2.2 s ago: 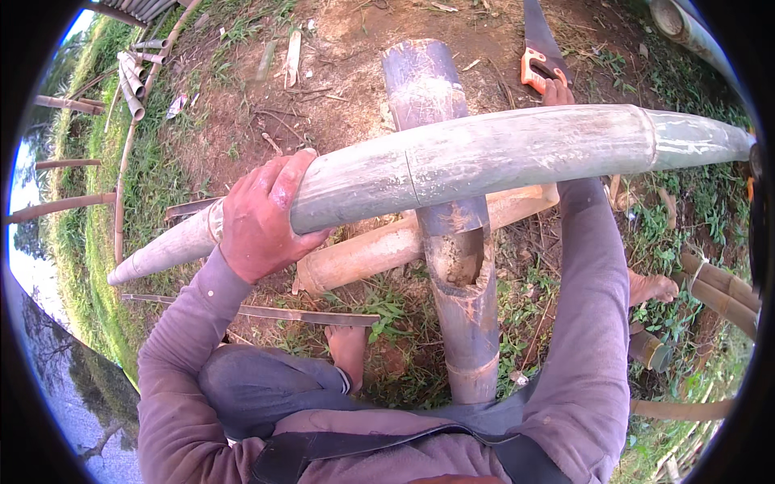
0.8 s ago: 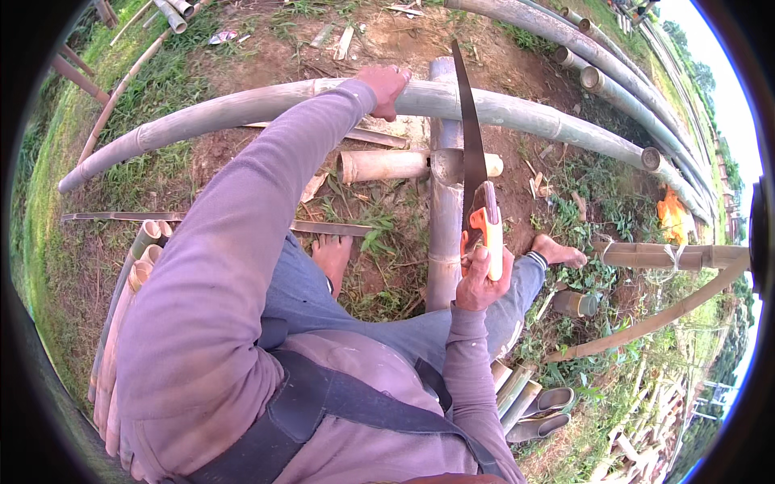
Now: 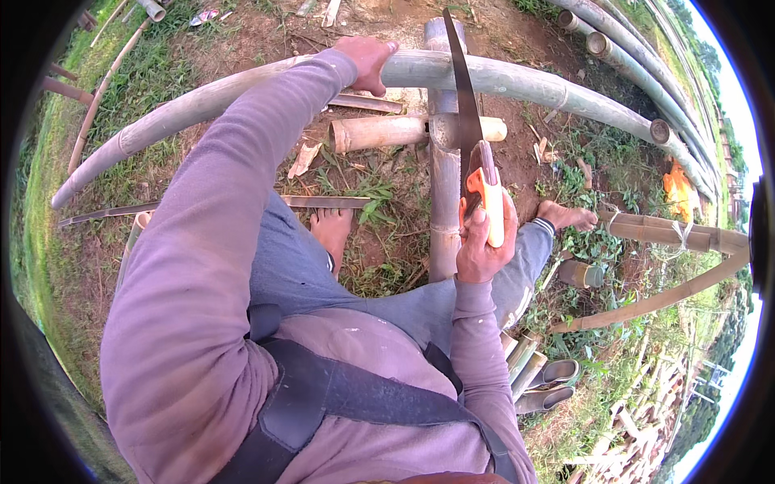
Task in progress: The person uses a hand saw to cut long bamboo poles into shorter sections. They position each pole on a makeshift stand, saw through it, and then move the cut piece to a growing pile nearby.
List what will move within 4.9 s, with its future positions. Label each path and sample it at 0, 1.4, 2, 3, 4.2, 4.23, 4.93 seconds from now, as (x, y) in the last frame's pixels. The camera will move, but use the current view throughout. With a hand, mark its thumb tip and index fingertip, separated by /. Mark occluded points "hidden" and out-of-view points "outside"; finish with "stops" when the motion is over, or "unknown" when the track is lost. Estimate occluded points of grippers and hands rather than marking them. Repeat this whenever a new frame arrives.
hand saw with orange handle: (475, 145) (470, 180) (471, 179) (465, 84) (467, 201) (468, 196) (463, 74)
long green bamboo pole: (418, 69) (401, 67) (403, 69) (415, 73) (407, 69) (409, 70) (418, 69)
left hand: (377, 89)/(387, 51) (372, 88)/(381, 53) (375, 89)/(381, 57) (395, 92)/(396, 58) (387, 90)/(390, 59) (388, 93)/(391, 62) (394, 88)/(398, 57)
right hand: (479, 209)/(498, 191) (472, 246)/(480, 245) (477, 234)/(479, 238) (481, 140)/(492, 128) (467, 261)/(471, 261) (466, 272)/(470, 272) (467, 123)/(469, 132)

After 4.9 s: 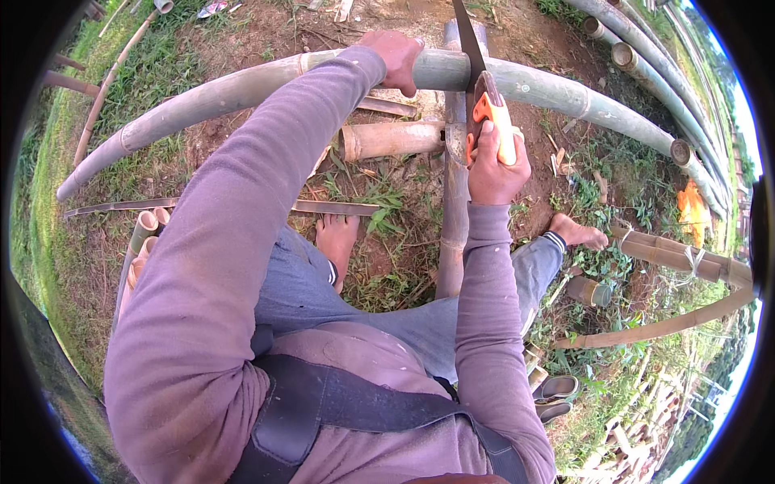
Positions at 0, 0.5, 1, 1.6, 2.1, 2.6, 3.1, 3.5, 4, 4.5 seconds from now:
hand saw with orange handle: (480, 79) (480, 76) (482, 78) (476, 80) (473, 78) (480, 90) (474, 89) (481, 94) (476, 98) (471, 92)
left hand: (405, 90)/(410, 55) (407, 87)/(413, 55) (407, 88)/(412, 57) (399, 91)/(407, 56) (397, 90)/(405, 52) (402, 91)/(411, 50) (397, 92)/(400, 48) (401, 94)/(405, 43) (402, 94)/(406, 40) (399, 95)/(401, 45)
right hand: (482, 132)/(483, 141) (491, 123)/(489, 135) (495, 131)/(493, 142) (486, 134)/(487, 145) (480, 122)/(481, 133) (482, 138)/(484, 147) (466, 134)/(473, 141) (471, 142)/(478, 152) (466, 143)/(476, 153) (461, 139)/(471, 145)

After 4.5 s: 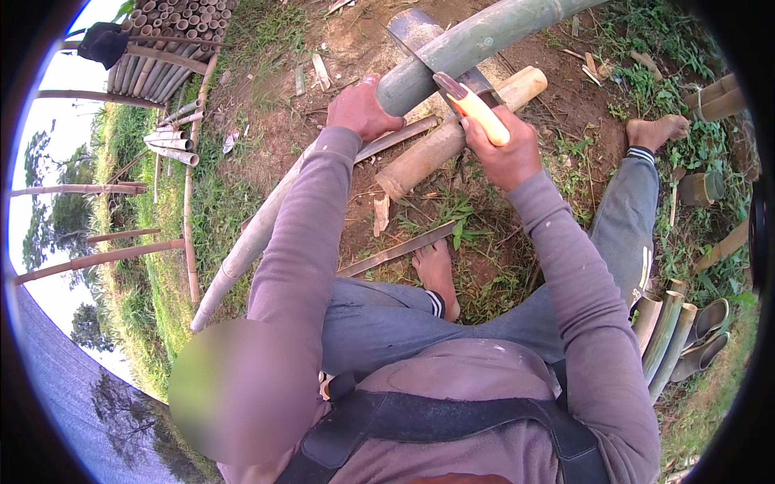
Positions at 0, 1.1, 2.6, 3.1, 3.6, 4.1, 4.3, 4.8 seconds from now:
hand saw with orange handle: (441, 80) (447, 100) (437, 79) (442, 88) (443, 85) (447, 88) (467, 133) (461, 126)
long green bamboo pole: (402, 87) (393, 95) (375, 102) (408, 82) (455, 68) (467, 78) (457, 86) (456, 87)
left hand: (398, 123)/(372, 82) (395, 130)/(371, 85) (410, 127)/(386, 92) (402, 128)/(376, 87) (400, 128)/(372, 85) (399, 128)/(372, 85) (391, 126)/(362, 85) (390, 127)/(360, 88)
right hand: (466, 126)/(480, 124) (470, 151)/(483, 111) (472, 124)/(477, 93) (464, 135)/(476, 106) (461, 135)/(479, 137) (460, 138)/(479, 139) (482, 187)/(496, 182) (477, 178)/(490, 174)

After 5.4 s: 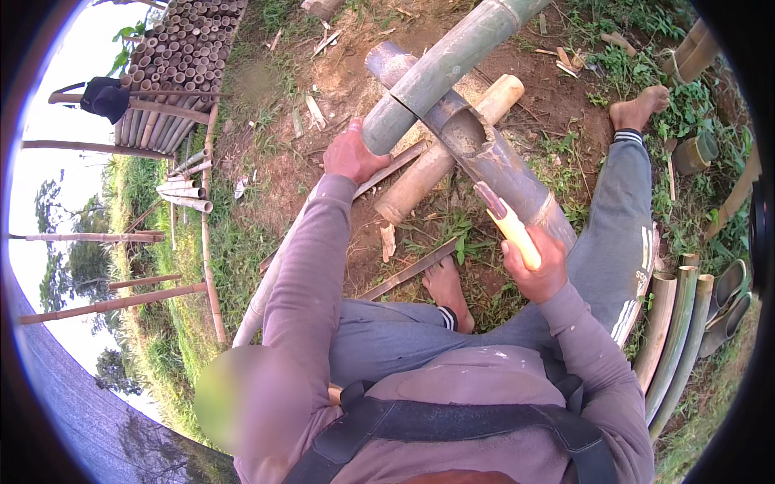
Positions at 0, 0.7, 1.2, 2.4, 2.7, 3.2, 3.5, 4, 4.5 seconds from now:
hand saw with orange handle: (476, 184) (526, 192) (555, 135) (566, 152) stops
long green bamboo pole: (387, 123) (375, 328) stops
short grey-green bamboo section: hidden (313, 230) (319, 248) (300, 258) (279, 325) (343, 483) (399, 476) (397, 483) outside
left hand: (386, 166)/(358, 132) (400, 174)/(375, 133) (408, 221)/(381, 166) (254, 351)/(261, 310) (256, 429)/(257, 411) outside outside (392, 478)/(397, 471) (398, 482)/(409, 473)
right hand: (504, 242)/(513, 235) (564, 308)/(576, 290) (536, 184)/(553, 164) outside outside/(330, 0) (345, 427)/(302, 401) (364, 433)/(325, 439) (318, 331)/(285, 306) (399, 233)/(371, 203)

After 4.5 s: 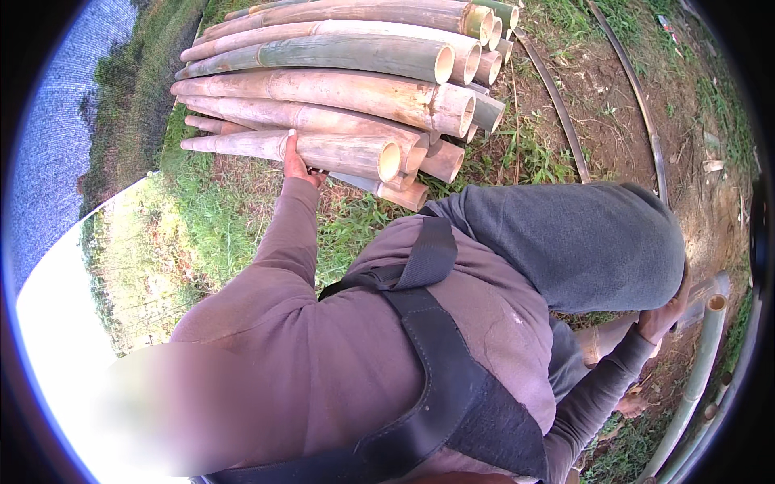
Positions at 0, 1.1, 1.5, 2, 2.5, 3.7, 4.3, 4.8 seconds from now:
long green bamboo pole: (694, 387) (694, 387) (681, 453) (692, 434) (693, 384) (671, 299) (742, 293) (720, 246)
short grey-green bamboo section: (297, 148) (368, 88) hidden hidden hidden hidden hidden hidden
left hand: (289, 129)/(300, 135) outside (704, 316)/(734, 325) (704, 328)/(716, 323) (663, 129)/(674, 137) (644, 212)/(677, 215) (664, 92)/(684, 76) (614, 25)/(619, 38)
right hand: (660, 267)/(684, 251) (609, 294)/(615, 292) (613, 314)/(618, 312) (610, 318)/(612, 319) (655, 436)/(655, 412) (658, 376)/(651, 371) (723, 311)/(716, 293) (668, 238)/(671, 238)

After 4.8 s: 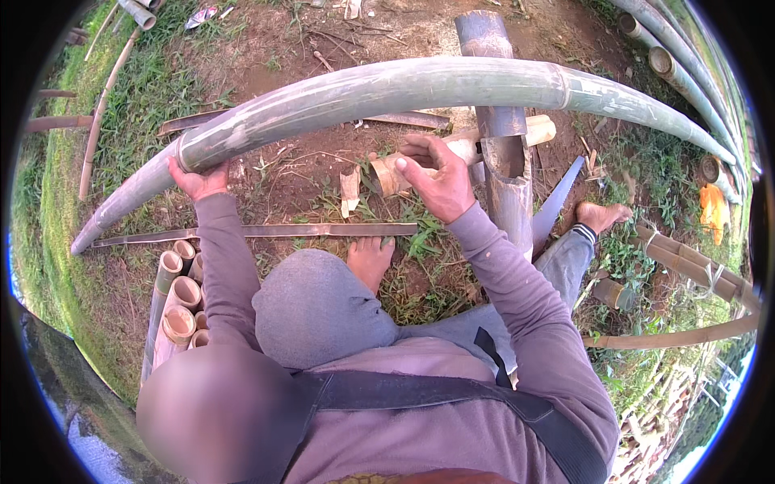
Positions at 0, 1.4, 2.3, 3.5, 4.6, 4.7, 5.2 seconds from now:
long green bamboo pole: (418, 82) (451, 78) stops
thin split bamboo strip: (248, 231) (203, 234) (144, 251) (140, 239) (150, 200) stops
left hand: (164, 156)/(185, 134) (323, 216)/(321, 205) (230, 192)/(229, 183) (213, 189)/(204, 176) (195, 171)/(190, 152) stops
right hand: (396, 162)/(404, 140) (417, 230)/(414, 203) (303, 200)/(302, 170) (260, 191)/(262, 165) (517, 226)/(528, 231) (515, 224)/(527, 229) (525, 213)/(544, 214)

